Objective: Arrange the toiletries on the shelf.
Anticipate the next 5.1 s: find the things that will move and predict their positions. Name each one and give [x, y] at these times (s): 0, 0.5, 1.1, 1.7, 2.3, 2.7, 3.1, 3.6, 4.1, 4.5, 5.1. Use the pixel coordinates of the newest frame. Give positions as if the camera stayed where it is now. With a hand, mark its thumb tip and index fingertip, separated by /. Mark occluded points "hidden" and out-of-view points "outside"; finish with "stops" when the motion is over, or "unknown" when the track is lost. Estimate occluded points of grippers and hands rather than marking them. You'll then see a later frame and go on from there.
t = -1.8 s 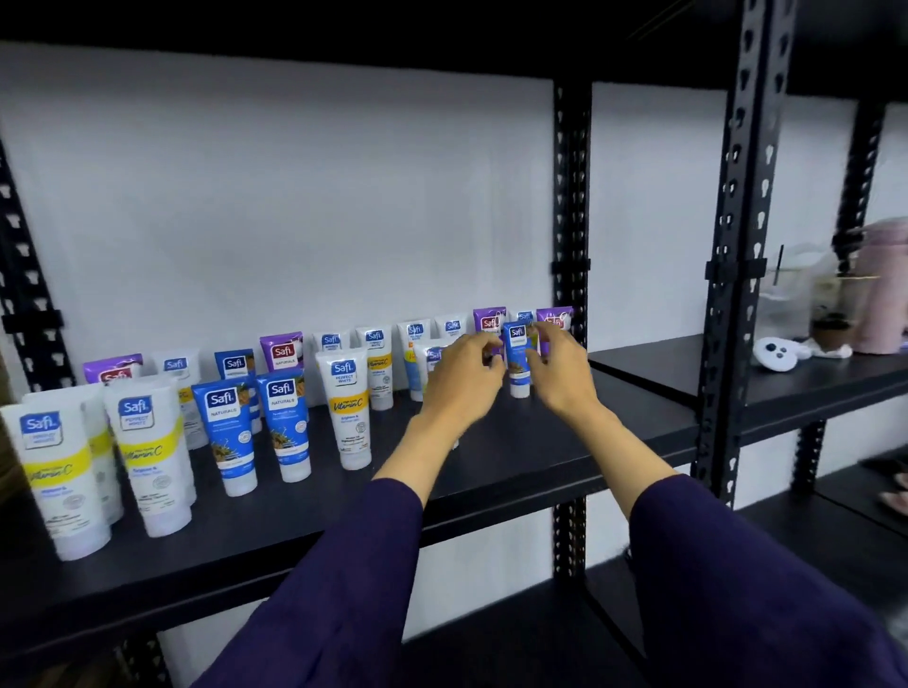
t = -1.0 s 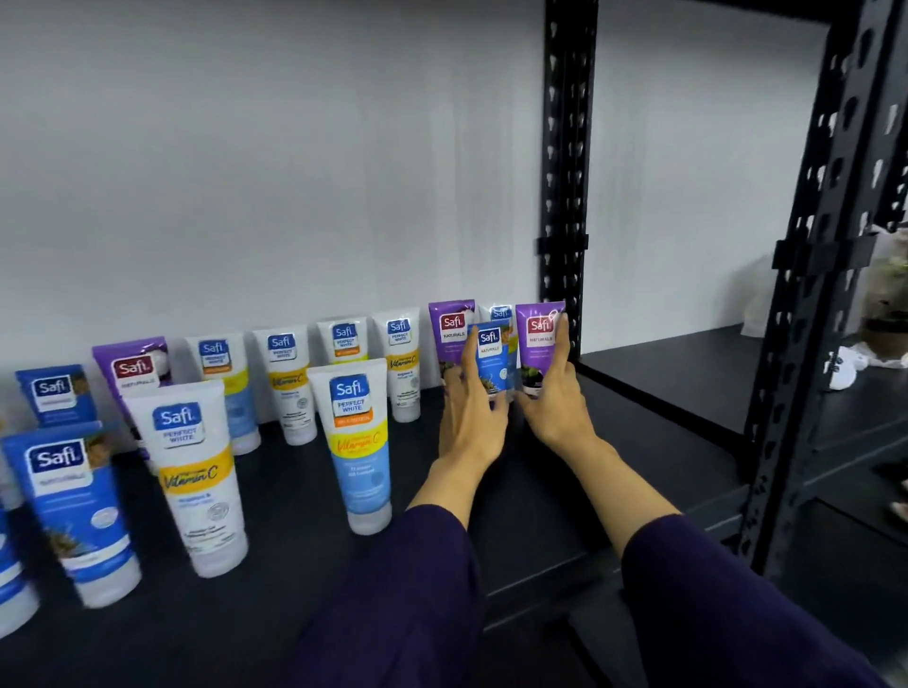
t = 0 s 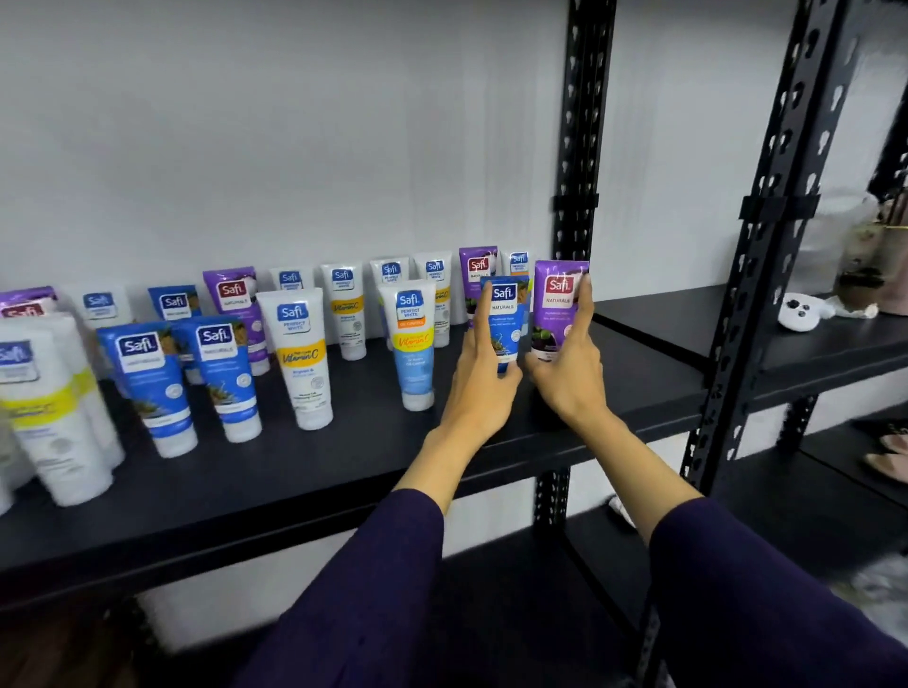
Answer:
blue Safi Naturals tube: [504, 322] [320, 361] [167, 403] [132, 407] stops
purple Safi Naturals tube: [556, 308] [421, 342] [264, 377] [267, 378] [443, 329] [489, 345] [493, 327] [490, 330] stops
left hand: [516, 363]/[486, 281] [350, 408]/[283, 306] [220, 451]/[130, 353] [180, 453]/[98, 383] [383, 427]/[378, 400] [393, 425]/[385, 409] [394, 425]/[385, 409] [396, 426]/[387, 414] [471, 267]/[472, 260] [489, 229]/[492, 215] [484, 259]/[497, 249]
right hand: [521, 350]/[587, 278] [392, 386]/[460, 289] [239, 420]/[302, 318] [247, 418]/[297, 321] [415, 365]/[466, 281] [465, 375]/[520, 311] [476, 366]/[519, 295] [483, 374]/[506, 337] [518, 276]/[522, 259] [534, 254]/[538, 229] [513, 256]/[514, 250]

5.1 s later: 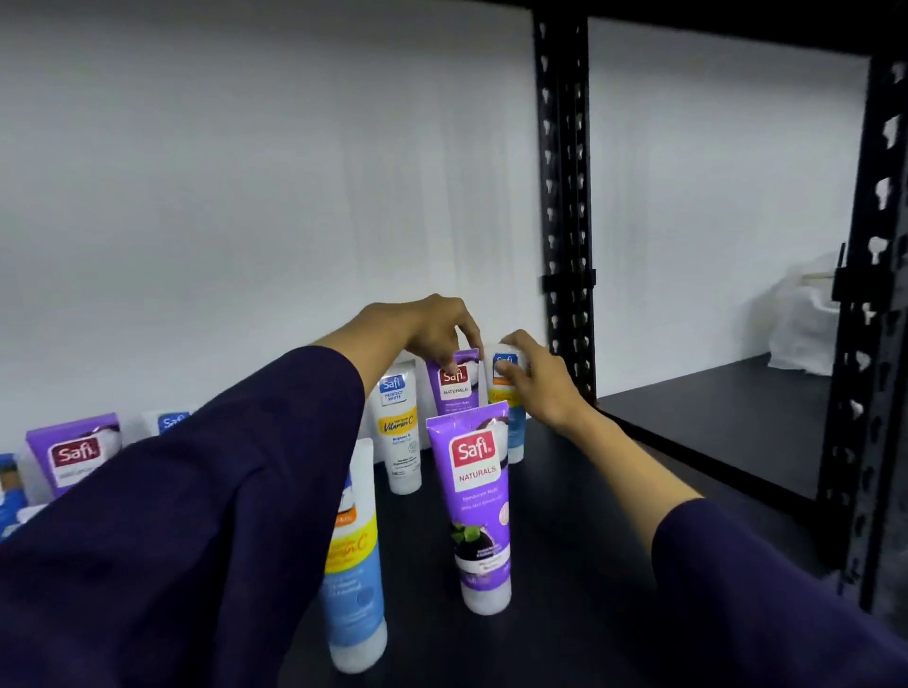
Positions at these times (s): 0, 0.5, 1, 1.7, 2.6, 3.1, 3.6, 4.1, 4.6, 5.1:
purple Safi Naturals tube: [477, 508] [477, 508] [477, 508] [477, 508] [502, 476] [514, 519] stops
white, yellow and light blue Safi tube: [508, 397] [554, 303] [425, 520] [341, 645] [429, 516] [416, 543] [415, 535] [412, 520] stops
white, yellow and light blue Safi tube: [352, 556] [352, 556] [352, 556] [352, 556] [352, 556] [352, 556] [352, 556] [321, 549] stops
left hand: [460, 367]/[477, 350] [439, 148]/[451, 119] [270, 408]/[323, 358] outside/[23, 594] outside/[100, 590] outside/[83, 601] outside/[106, 588] outside/[65, 620] outside/[62, 626] outside/[84, 600]
right hand: [499, 359]/[500, 349] [549, 234]/[539, 219] [422, 349]/[415, 311] outside/[402, 536] [484, 555]/[522, 502] [376, 633]/[451, 529] [389, 603]/[446, 504] [320, 630]/[321, 482] [308, 605]/[323, 469] [314, 615]/[321, 477]

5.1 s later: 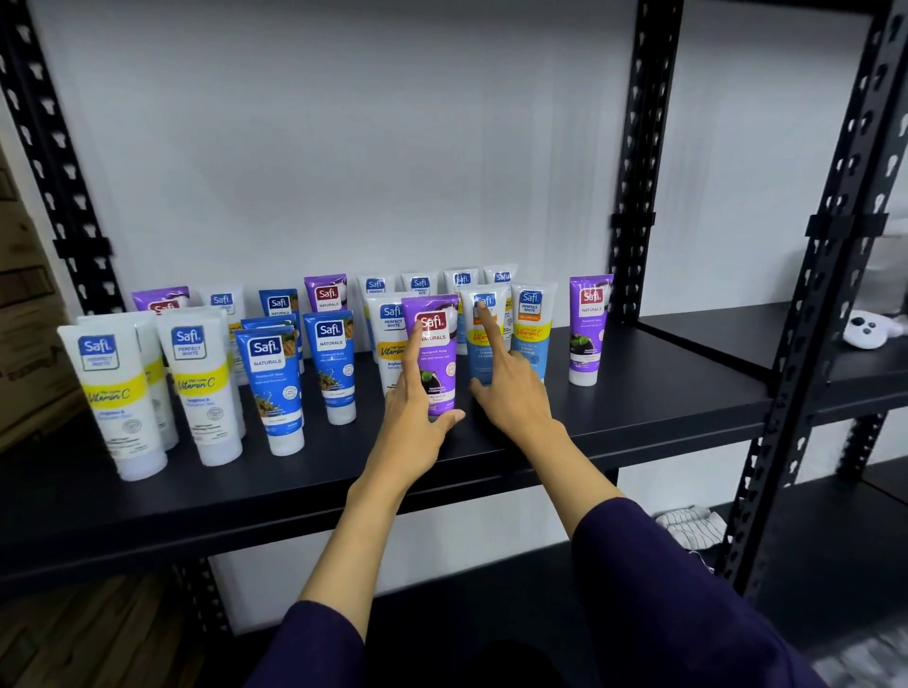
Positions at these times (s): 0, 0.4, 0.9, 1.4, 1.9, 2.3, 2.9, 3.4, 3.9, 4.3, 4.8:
purple Safi Naturals tube: [436, 359] [436, 358] [435, 358] [441, 360] [495, 333] [651, 338] [636, 323] stops
left hand: [464, 410]/[417, 322] [463, 409]/[417, 323] [464, 409]/[416, 324] [443, 423]/[419, 382] [460, 431]/[461, 416] [569, 405]/[561, 398] [570, 400]/[560, 391] [565, 393]/[562, 385] [520, 237]/[524, 226] [473, 257]/[476, 239] [465, 273]/[476, 263]
right hand: [474, 376]/[488, 304] [517, 363]/[543, 292] [514, 371]/[541, 296] [437, 340]/[485, 283] [477, 351]/[517, 274] [624, 349]/[671, 282] [612, 351]/[652, 289] [626, 362]/[643, 334] [553, 249]/[552, 238] [510, 259]/[504, 246] [512, 271]/[511, 265]

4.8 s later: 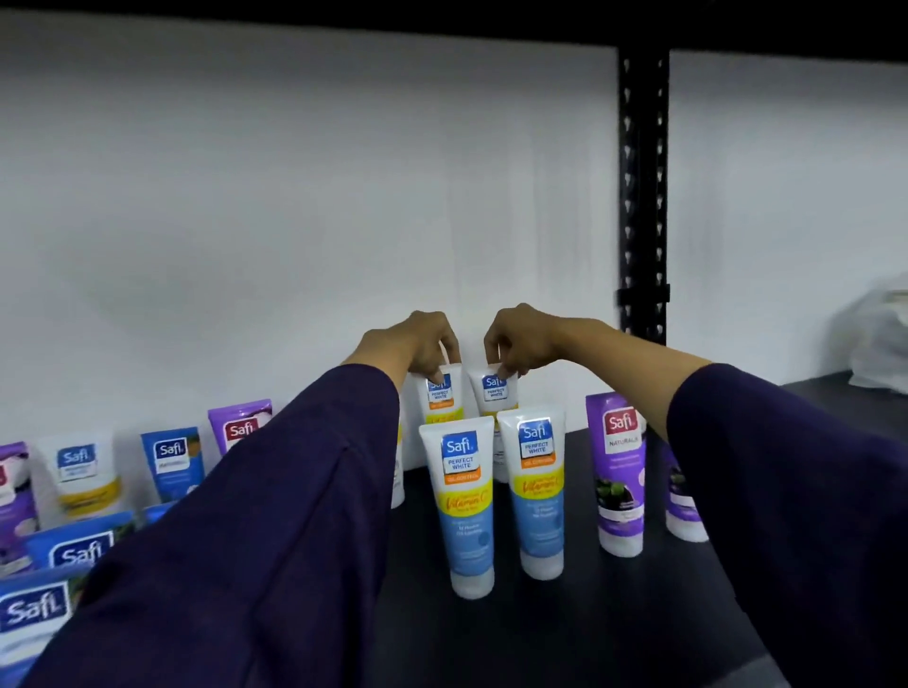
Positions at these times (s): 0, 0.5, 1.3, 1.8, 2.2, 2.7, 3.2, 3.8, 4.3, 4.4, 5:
white, yellow and light blue Safi tube: [464, 506] [464, 506] [464, 506] [464, 506] [464, 506] [464, 506] [464, 506] [464, 506] [434, 591] [429, 608] hidden
white, yellow and light blue Safi tube: [441, 397] [444, 236] [416, 612] [434, 587] [420, 590] [254, 625] [221, 660] [225, 655] [252, 640] stops
white Safi Vitamin C tube: [494, 401] [549, 233] outside outside outside hidden outside outside hidden hidden hidden
left hand: [437, 382]/[452, 367] [414, 153]/[448, 132] [402, 493]/[448, 450] [469, 650]/[393, 512] [470, 647]/[363, 507] outside/[180, 558] outside/[149, 589] outside/[148, 595] outside/[171, 586] outside/[167, 590] outside/[173, 585]
right hand: [501, 377]/[498, 369] [570, 139]/[522, 140] [539, 455]/[497, 448] [491, 638]/[560, 499] [507, 628]/[572, 502] [418, 624]/[474, 481] [400, 623]/[452, 494] [387, 593]/[437, 470] [437, 572]/[508, 462] [446, 568]/[509, 457] [514, 542]/[567, 451]

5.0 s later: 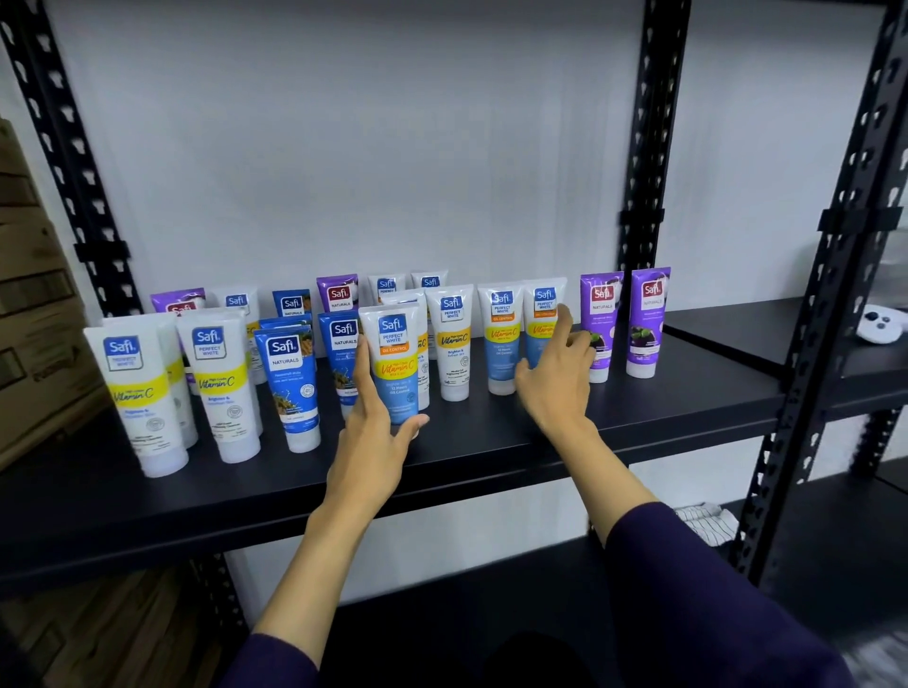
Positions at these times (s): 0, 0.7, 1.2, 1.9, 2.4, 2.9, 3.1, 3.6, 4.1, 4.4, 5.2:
white, yellow and light blue Safi tube: [394, 367] [413, 369] [425, 356] [556, 339] [509, 345] [513, 349] stops
white, yellow and light blue Safi tube: [386, 284] [386, 284] [386, 284] [386, 284] [386, 284] [386, 284] [386, 284] [386, 284] [386, 284] [386, 284] [386, 218]
left hand: [425, 413]/[358, 334] [441, 415]/[387, 352] [390, 436]/[397, 430] [495, 413]/[488, 398] [487, 411]/[479, 397] [487, 412]/[478, 398] [486, 412]/[478, 397] [486, 412]/[479, 399] [413, 253]/[424, 244] [392, 244]/[400, 237] [392, 246]/[410, 238]
right hand: [525, 361]/[564, 306] [526, 359]/[553, 316] [408, 377]/[447, 301] [531, 383]/[577, 308] [488, 389]/[530, 309] [492, 390]/[538, 312] [492, 390]/[539, 312] [498, 385]/[539, 318] [471, 256]/[463, 245] [434, 249]/[426, 238] [446, 243]/[433, 238]

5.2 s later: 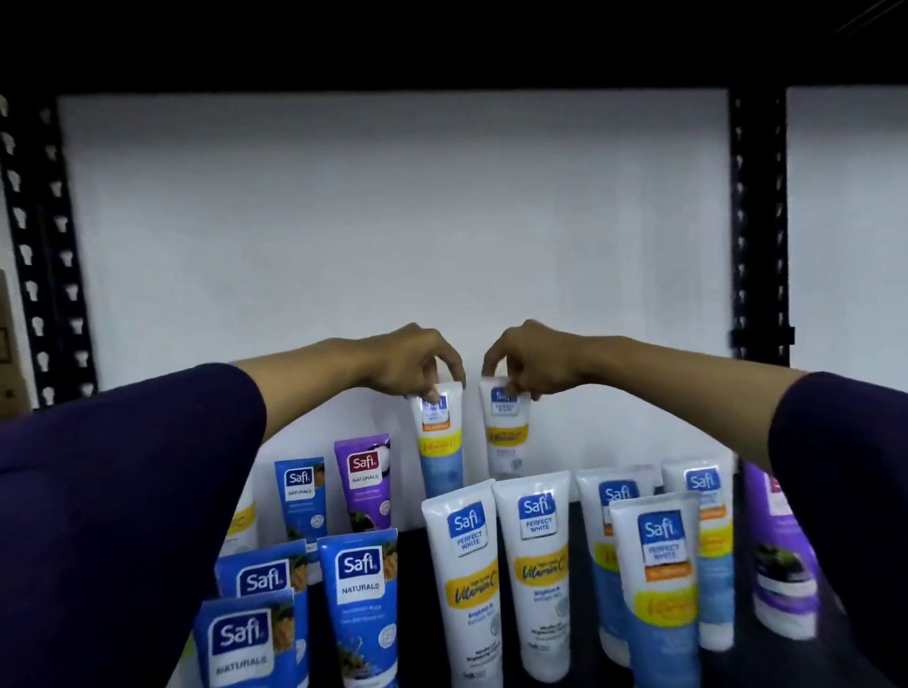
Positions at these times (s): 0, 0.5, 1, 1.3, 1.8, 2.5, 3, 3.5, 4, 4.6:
white Safi Vitamin C tube: [539, 575] [539, 575] [539, 575] [539, 575] [539, 575] [539, 575] [539, 575] [539, 575] [539, 575] [553, 629]
white, yellow and light blue Safi tube: [438, 440] [404, 339] outside outside outside outside outside stops
white Safi Vitamin C tube: [506, 430] [522, 338] [553, 626] [556, 676] [534, 665] [491, 679] stops
left hand: [437, 397]/[462, 384] [389, 226]/[449, 209] [397, 562]/[448, 547] [416, 605]/[429, 510] outside/[331, 619] outside/[316, 625] outside/[295, 654] outside/[292, 672] outside/[295, 662] outside/[297, 671]
right hand: [512, 390]/[492, 383] [546, 219]/[489, 209] [576, 491]/[496, 464] [567, 548]/[511, 502] outside/[577, 579] outside/[522, 558] [492, 529]/[471, 481] [465, 492]/[439, 486] [460, 494]/[434, 480] [541, 483]/[511, 477]

